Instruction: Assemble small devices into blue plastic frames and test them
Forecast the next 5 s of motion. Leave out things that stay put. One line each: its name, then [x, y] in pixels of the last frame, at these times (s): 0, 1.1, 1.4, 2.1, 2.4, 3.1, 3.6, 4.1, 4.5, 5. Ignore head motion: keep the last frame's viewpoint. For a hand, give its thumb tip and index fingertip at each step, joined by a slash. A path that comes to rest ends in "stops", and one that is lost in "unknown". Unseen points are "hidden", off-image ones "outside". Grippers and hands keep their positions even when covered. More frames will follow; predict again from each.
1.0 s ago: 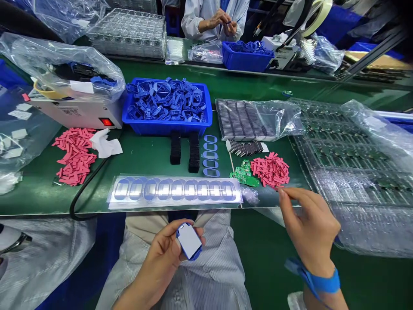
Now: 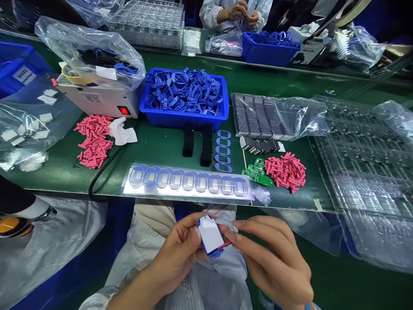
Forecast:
blue plastic frame with display and white backing: [210, 235] [208, 230] [207, 230] [212, 232] [220, 215] [217, 239] [215, 233] [217, 237] [215, 231] [218, 229]
pink rubber connector strip: [224, 245] [221, 235] [221, 235] hidden hidden hidden hidden hidden hidden hidden
left hand: [202, 230]/[213, 218] [199, 239]/[200, 215] [197, 241]/[201, 211] [207, 241]/[224, 231] [220, 218]/[224, 209] [218, 241]/[221, 234] [217, 234]/[220, 229] [217, 238]/[220, 232] [217, 232]/[221, 226] [218, 230]/[223, 222]
right hand: [240, 240]/[228, 238] [217, 248]/[221, 218] [216, 246]/[218, 219] [233, 238]/[229, 216] [260, 216]/[253, 206] [221, 193]/[218, 176] [221, 194]/[218, 179] [221, 196]/[220, 181] [222, 193]/[216, 181] [250, 177]/[242, 165]

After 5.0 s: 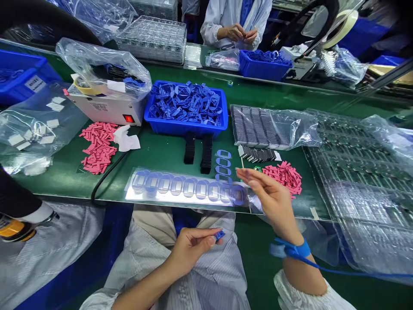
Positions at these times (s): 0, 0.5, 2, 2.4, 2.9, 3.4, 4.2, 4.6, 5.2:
blue plastic frame with display and white backing: [219, 235] hidden [94, 231] [132, 233] [174, 210] [195, 209] [198, 217] [202, 216] [203, 234]
blue oval window cover: hidden [114, 241] [113, 246] [178, 232] [217, 232] [204, 213] [201, 217] [200, 213] [201, 231]
right hand: [249, 184]/[242, 172] [118, 240]/[100, 243] [118, 237]/[109, 246] [188, 224]/[169, 227] [224, 235]/[210, 215] [204, 223]/[208, 202] [198, 228]/[205, 205] [204, 227]/[209, 209] [211, 233]/[206, 230]

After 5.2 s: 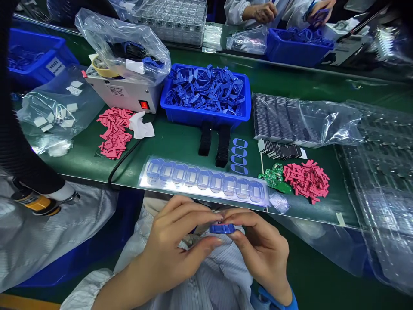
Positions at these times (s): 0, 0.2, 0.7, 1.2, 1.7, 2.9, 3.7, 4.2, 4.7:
blue plastic frame with display and white backing: [222, 229] [220, 229] [224, 223] [221, 222] [218, 224] [224, 224] [239, 223] [234, 239] [231, 239]
pink rubber connector strip: hidden hidden hidden hidden hidden hidden [233, 231] [235, 252] [234, 252]
small green circuit board: hidden hidden hidden hidden hidden hidden hidden [281, 179] [299, 181]
left hand: [220, 234]/[225, 224] [220, 229]/[224, 229] [212, 219]/[224, 219] [215, 225]/[214, 223] [214, 225]/[213, 226] [221, 227]/[221, 222] [227, 237]/[226, 202] [229, 235]/[237, 217] [230, 237]/[236, 225]
right hand: [230, 229]/[225, 225] [228, 232]/[223, 227] [218, 226]/[230, 213] [230, 223]/[229, 219] [231, 228]/[226, 223] [235, 226]/[230, 221] [243, 218]/[239, 207] [284, 192]/[279, 190] [302, 183]/[301, 183]

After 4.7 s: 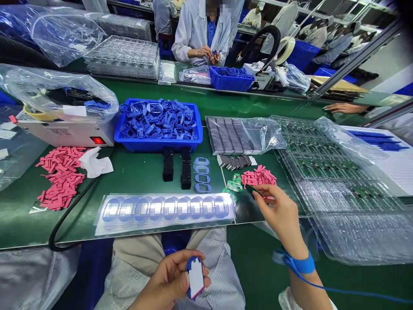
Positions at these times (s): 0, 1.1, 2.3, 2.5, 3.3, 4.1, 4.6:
blue plastic frame with display and white backing: [195, 277] [194, 266] [188, 261] [189, 261] [199, 258] [203, 262] [202, 257]
pink rubber connector strip: [198, 294] [201, 279] hidden hidden hidden hidden hidden
small green circuit board: [252, 190] [225, 249] [194, 262] [194, 264] [199, 265] [201, 272] [200, 268]
left hand: [191, 277]/[202, 257] [186, 265]/[198, 245] [197, 274]/[189, 246] [199, 274]/[190, 244] [193, 267]/[195, 250] [193, 270]/[200, 251] [190, 263]/[199, 253]
right hand: [254, 192]/[254, 191] [221, 264]/[220, 236] [203, 273]/[191, 252] [205, 272]/[191, 253] [200, 264]/[201, 254] [202, 267]/[202, 262] [210, 262]/[205, 256]

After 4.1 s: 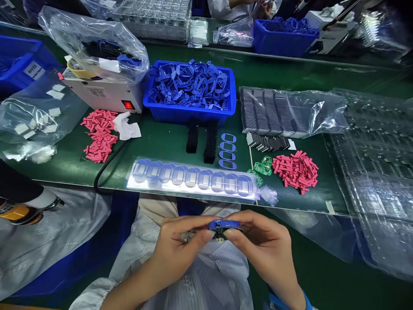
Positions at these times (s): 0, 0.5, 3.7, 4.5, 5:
small dark LCD glass panel: hidden hidden [212, 187] [217, 232] [220, 233]
left hand: [212, 230]/[223, 215] [210, 223]/[220, 217] [186, 231]/[204, 216] [217, 250]/[226, 222] [222, 249]/[227, 221]
right hand: [223, 229]/[223, 225] [230, 228]/[225, 221] [214, 184]/[219, 191] [233, 219]/[228, 226] [238, 222]/[233, 228]

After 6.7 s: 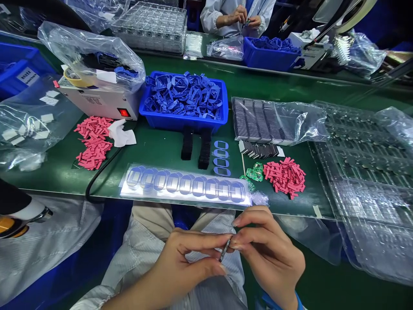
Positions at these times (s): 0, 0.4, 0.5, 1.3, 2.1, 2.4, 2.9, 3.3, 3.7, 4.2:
small dark LCD glass panel: [225, 250] [221, 236] [217, 228] [215, 222] [222, 243] [227, 244] [231, 246] [212, 217] [218, 219] [226, 225]
clear protective film: hidden hidden hidden hidden hidden hidden [235, 242] [263, 218] [260, 198] hidden
left hand: [233, 267]/[234, 235] [229, 251]/[224, 224] [223, 241]/[217, 217] [218, 231]/[215, 209] [221, 253]/[232, 232] [229, 257]/[235, 233] [238, 261]/[240, 235] [216, 220]/[220, 209] [222, 229]/[223, 210] [230, 236]/[235, 196]
right hand: [238, 236]/[233, 244] [247, 246]/[241, 254] [257, 247]/[253, 253] [236, 233]/[244, 209] [235, 235]/[237, 242] [240, 235]/[237, 239] [241, 233]/[239, 241] [274, 223]/[273, 228] [260, 211]/[257, 202] [231, 238]/[231, 216]

